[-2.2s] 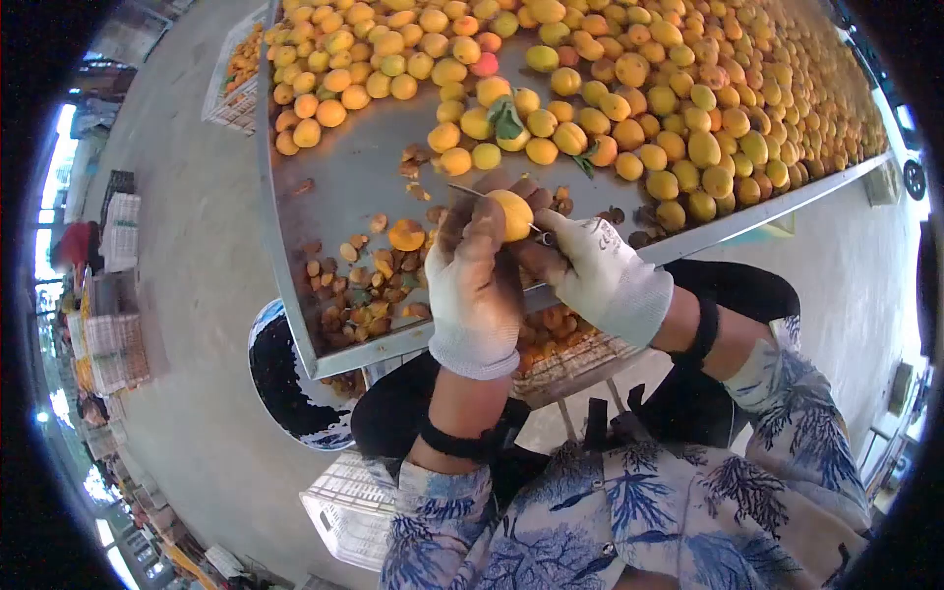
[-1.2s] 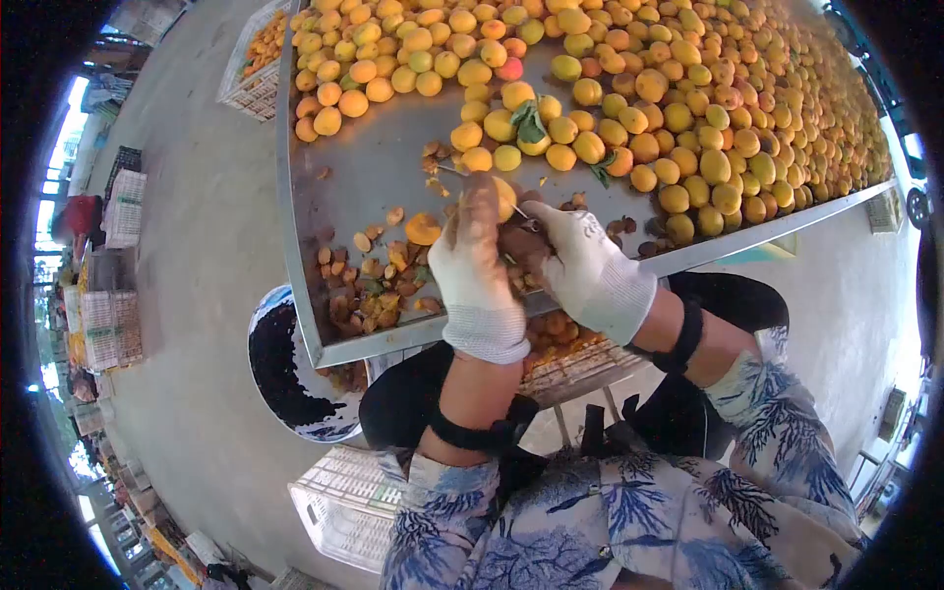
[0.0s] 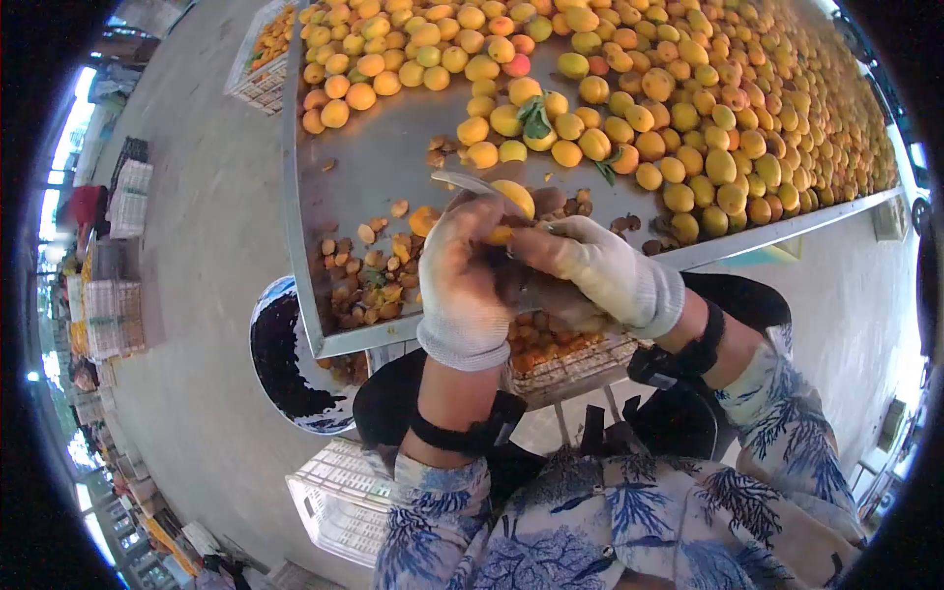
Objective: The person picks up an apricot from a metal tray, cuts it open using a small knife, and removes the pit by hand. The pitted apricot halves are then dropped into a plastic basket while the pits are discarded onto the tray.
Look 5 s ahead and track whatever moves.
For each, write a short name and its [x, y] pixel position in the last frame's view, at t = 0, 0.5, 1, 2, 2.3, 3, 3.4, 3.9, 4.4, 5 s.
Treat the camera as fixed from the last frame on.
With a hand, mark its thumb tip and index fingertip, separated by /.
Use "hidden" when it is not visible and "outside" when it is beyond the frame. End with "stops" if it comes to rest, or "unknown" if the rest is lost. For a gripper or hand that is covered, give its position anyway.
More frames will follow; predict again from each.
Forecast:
red-handled curved knife: [537, 224] [576, 200] [613, 182] [643, 225] [651, 231] [675, 146] [749, 146] [710, 130] [667, 125] [641, 123]
yellow apricot: [509, 208] [539, 218] [586, 231] [596, 264] [603, 273] [569, 236] [613, 243] [605, 264] [595, 264] [581, 256]
left hand: [474, 209]/[509, 186] [534, 234]/[536, 184] [602, 275]/[582, 197] [625, 294]/[592, 260] [628, 297]/[600, 268] [600, 252]/[564, 226] [625, 279]/[613, 212] [595, 273]/[599, 231] [594, 271]/[591, 230] [598, 278]/[583, 232]
right hand: [523, 242]/[529, 288] [562, 234]/[557, 190] [610, 202]/[590, 218] [635, 259]/[636, 237] [641, 270]/[646, 250] [642, 156]/[635, 172] [736, 112]/[710, 185] [709, 117]/[686, 192] [659, 104]/[652, 174] [619, 114]/[608, 158]

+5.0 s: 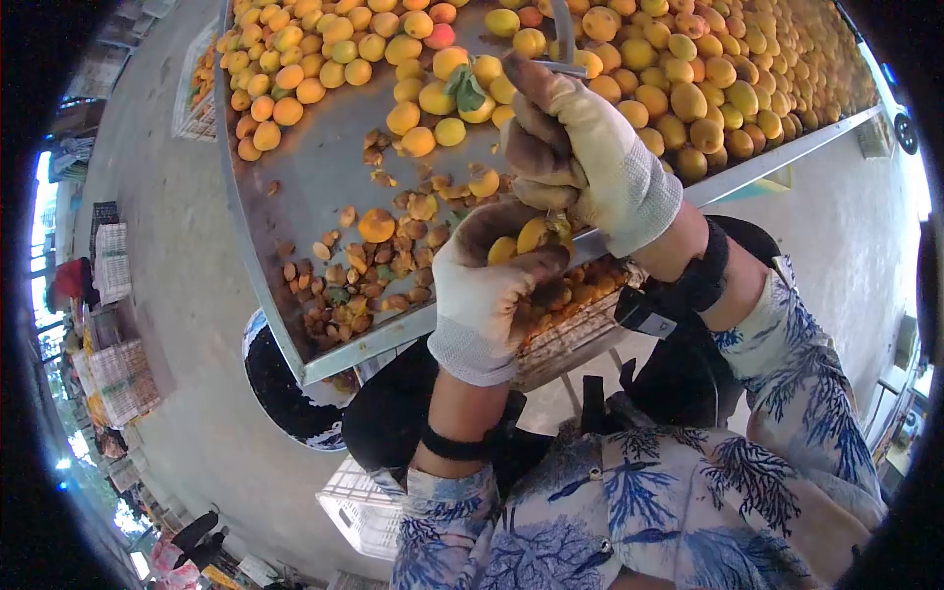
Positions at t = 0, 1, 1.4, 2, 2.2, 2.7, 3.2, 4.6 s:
red-handled curved knife: [566, 69] [559, 67] [588, 41] [712, 6] [691, 16] hidden hidden [414, 101]
yellow apricot: [534, 237] [511, 220] [494, 204] [610, 265] hidden hidden hidden hidden
left hand: [557, 259]/[532, 209] [538, 237]/[514, 196] [524, 214]/[504, 179] [594, 268]/[592, 229] [585, 257]/[589, 217] [531, 213]/[520, 172] [434, 219]/[417, 195] [310, 204]/[331, 182]
right hand: [533, 65]/[536, 121] [517, 60]/[511, 119] [529, 68]/[521, 80] outside/[674, 39] [667, 28]/[649, 38] [557, 49]/[547, 26] [526, 46]/[528, 23] [414, 110]/[390, 94]

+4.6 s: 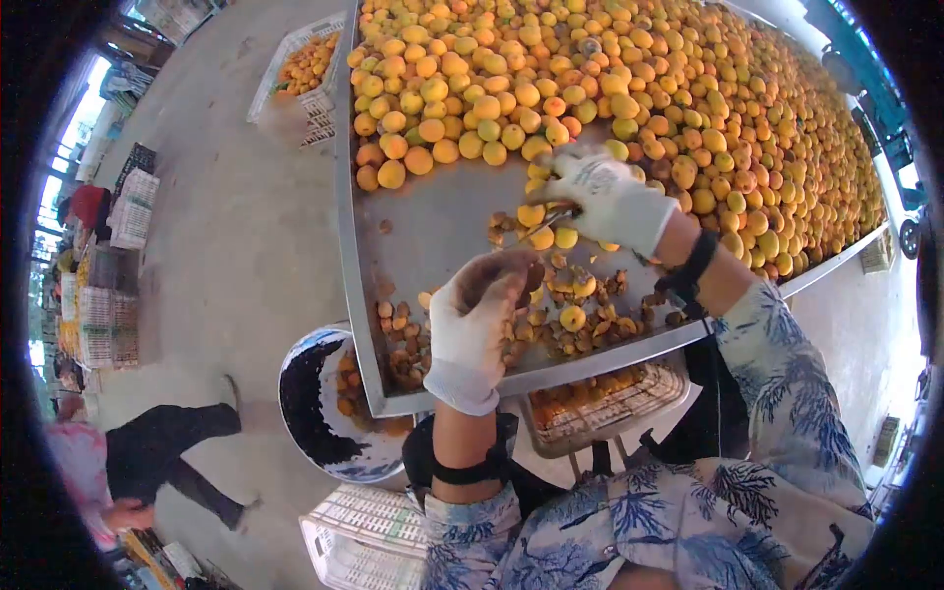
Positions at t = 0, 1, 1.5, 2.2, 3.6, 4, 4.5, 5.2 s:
red-handled curved knife: [566, 211] [688, 220] [674, 189] [652, 183] [666, 293] [664, 295] [666, 305] [671, 298]
red-blushed orange apricot: hidden hidden [638, 217] [621, 208] [601, 278] [605, 285] [606, 301] [608, 299]
left hand: [509, 273]/[520, 261] [541, 309]/[546, 292] [563, 289]/[567, 274] [570, 310]/[559, 267] [619, 312]/[595, 247] [620, 306]/[600, 256] [609, 309]/[610, 275] [631, 332]/[616, 264]
right hand: [565, 218]/[547, 197] [678, 225]/[679, 206] [662, 206]/[669, 182] [625, 213]/[643, 228] [661, 306]/[647, 287] [657, 310]/[647, 293] [667, 321]/[654, 304] [667, 315]/[653, 297]

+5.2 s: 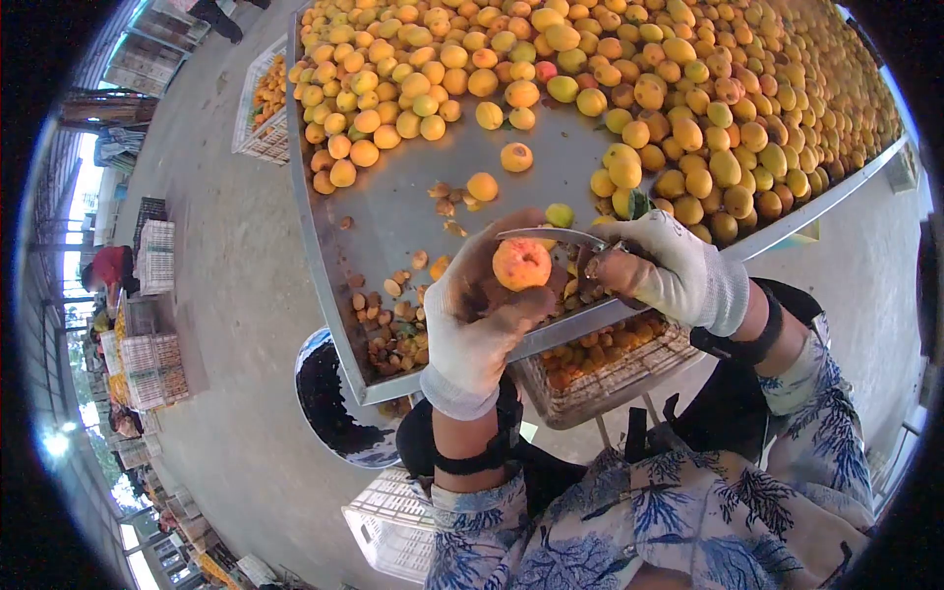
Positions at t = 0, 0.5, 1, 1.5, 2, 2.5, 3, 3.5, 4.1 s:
red-handled curved knife: [608, 248] [603, 262] [538, 296] [652, 242] [636, 143] [685, 111] [750, 143] [712, 186] [661, 168]
red-blushed orange apricot: [521, 263] [524, 264] [466, 234] [574, 297] [524, 173] [568, 187] [599, 211] [533, 210] [550, 214]
left hand: [551, 299]/[524, 219] [553, 300]/[523, 227] [472, 243]/[509, 229] [578, 336]/[572, 304] [533, 202]/[512, 159] [571, 211]/[561, 158] [618, 239]/[578, 181] [566, 229]/[510, 182] [567, 233]/[535, 187]
right hand: [596, 273]/[590, 250] [591, 285]/[586, 254] [552, 333]/[546, 295] [643, 266]/[649, 230] [626, 171]/[645, 152] [656, 129]/[655, 129] [731, 113]/[664, 144] [630, 172]/[617, 169] [625, 153]/[604, 170]

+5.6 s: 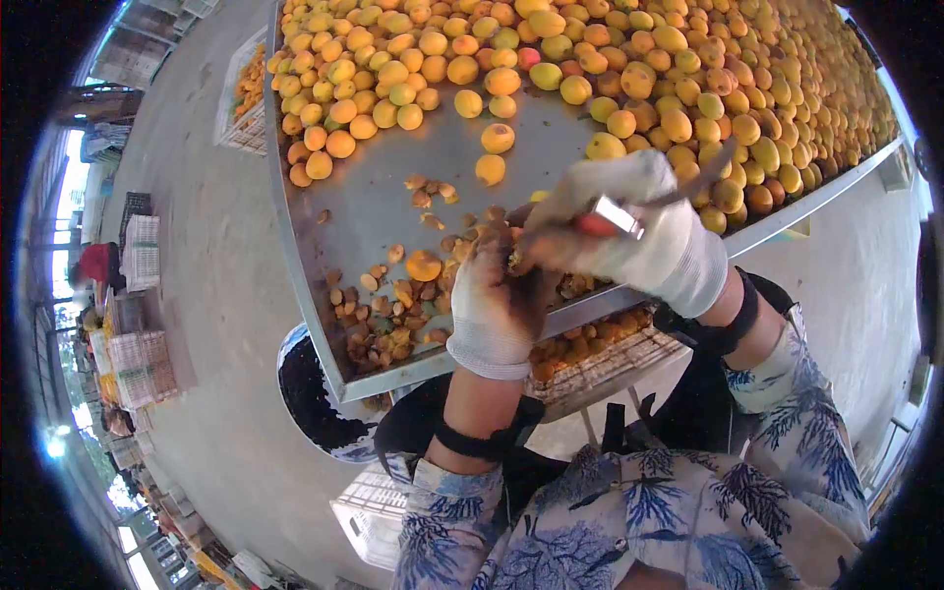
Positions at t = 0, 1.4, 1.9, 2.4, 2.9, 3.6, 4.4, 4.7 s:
red-handled curved knife: [617, 218] [511, 142] [470, 167] [598, 187] [594, 240] [566, 257] [514, 263] [561, 219]
yellow-orange apricot: [490, 168] [490, 168] [460, 187] [487, 221] [530, 225] [509, 245] [494, 247] [468, 244]
left hand: [544, 256]/[530, 221] [563, 323]/[574, 296] [455, 276]/[429, 229] [443, 236]/[486, 204] [505, 222]/[516, 207] [493, 245]/[491, 227] [485, 263]/[479, 239] [460, 263]/[455, 226]
right hand: [544, 245]/[557, 220] [495, 172]/[500, 143] [462, 219]/[446, 188] [579, 207]/[576, 193] [574, 261]/[576, 228] [550, 281]/[565, 258] [504, 293]/[507, 309] [525, 267]/[531, 244]

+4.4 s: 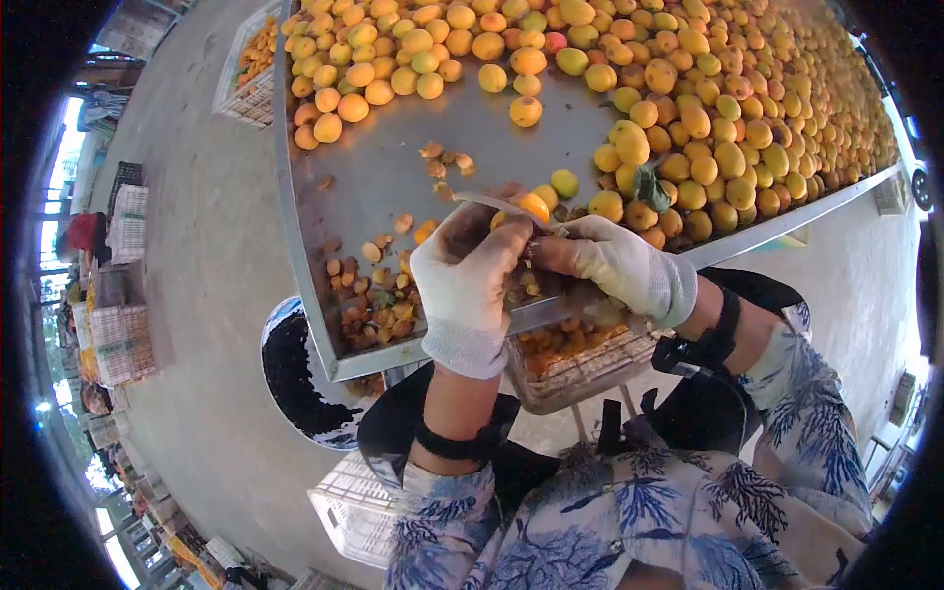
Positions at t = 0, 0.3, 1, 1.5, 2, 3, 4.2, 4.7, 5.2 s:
red-handled curved knife: [547, 230] [602, 187] [642, 173] [758, 131] [679, 138] [643, 134] [665, 76] [515, 99] [568, 204]
yellow-orange apricot: [524, 214] [490, 210] [544, 229] [590, 225] hidden hidden hidden hidden hidden
yellow-orange apricot: [525, 111] [525, 111] [525, 111] [525, 111] [525, 111] [525, 111] [525, 111] [520, 112] [536, 220]
left hand: [521, 225]/[514, 201] [494, 222]/[488, 186] [542, 234]/[544, 194] [595, 234]/[585, 185] [599, 259]/[587, 211] [597, 258]/[582, 199] [570, 245]/[571, 221] [592, 302]/[592, 259] [542, 256]/[504, 184]
right hand: [538, 259]/[533, 280] [565, 231]/[565, 212] [627, 193]/[625, 220] [722, 101]/[713, 173] [631, 103]/[646, 187] [626, 99]/[618, 137] [629, 73]/[609, 89] [518, 127]/[516, 89] [560, 247]/[534, 202]

